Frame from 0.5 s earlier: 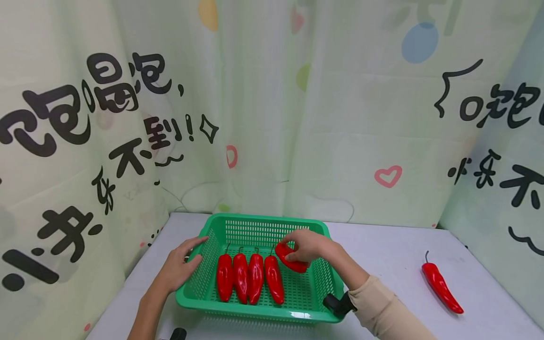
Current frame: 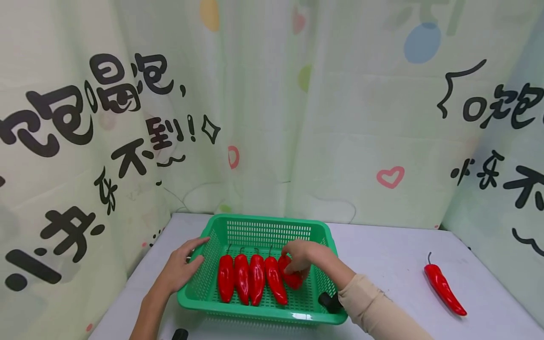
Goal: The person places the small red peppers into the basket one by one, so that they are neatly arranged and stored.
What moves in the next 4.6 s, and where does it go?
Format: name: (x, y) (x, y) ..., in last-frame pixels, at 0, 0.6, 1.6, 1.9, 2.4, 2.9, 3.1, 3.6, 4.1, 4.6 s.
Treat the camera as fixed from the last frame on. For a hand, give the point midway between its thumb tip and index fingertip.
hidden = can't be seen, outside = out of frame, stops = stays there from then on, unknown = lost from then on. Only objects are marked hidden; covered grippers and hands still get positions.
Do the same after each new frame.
right hand: (291, 262) (288, 255) (294, 233) (298, 234) (306, 236) (318, 239) (324, 240) (337, 244) (348, 250) (359, 257)

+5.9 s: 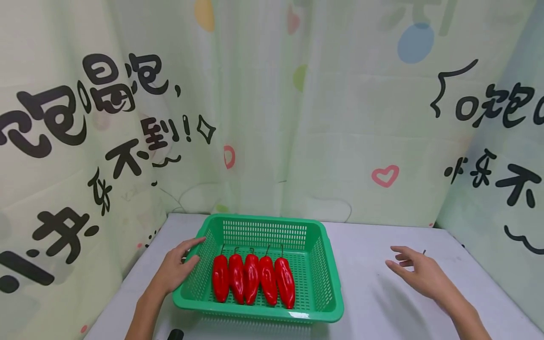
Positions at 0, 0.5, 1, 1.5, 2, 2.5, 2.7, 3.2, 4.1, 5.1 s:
red chili pepper: (437, 286) (437, 286) (437, 286) (437, 286) (437, 287) (434, 286) (434, 286) (429, 277) (409, 258) (382, 250)
right hand: (392, 254) (405, 255) (417, 260) (425, 268) (428, 272) (424, 274) (424, 274) (424, 266) (405, 248) (378, 243)

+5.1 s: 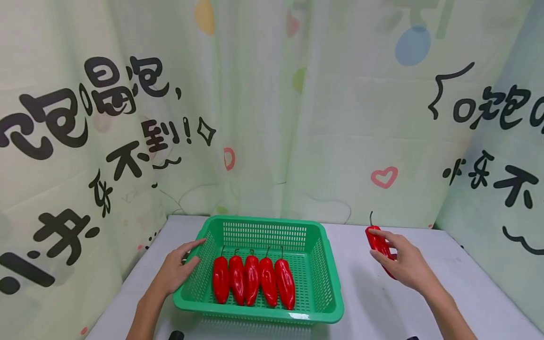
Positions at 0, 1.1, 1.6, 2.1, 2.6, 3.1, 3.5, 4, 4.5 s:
red chili pepper: (382, 250) (346, 246) (328, 244) (313, 244) (304, 251) (302, 248) (300, 252) (302, 279) hidden
right hand: (378, 244) (342, 239) (324, 240) (309, 240) (299, 246) (297, 246) (295, 253) (296, 267) unknown

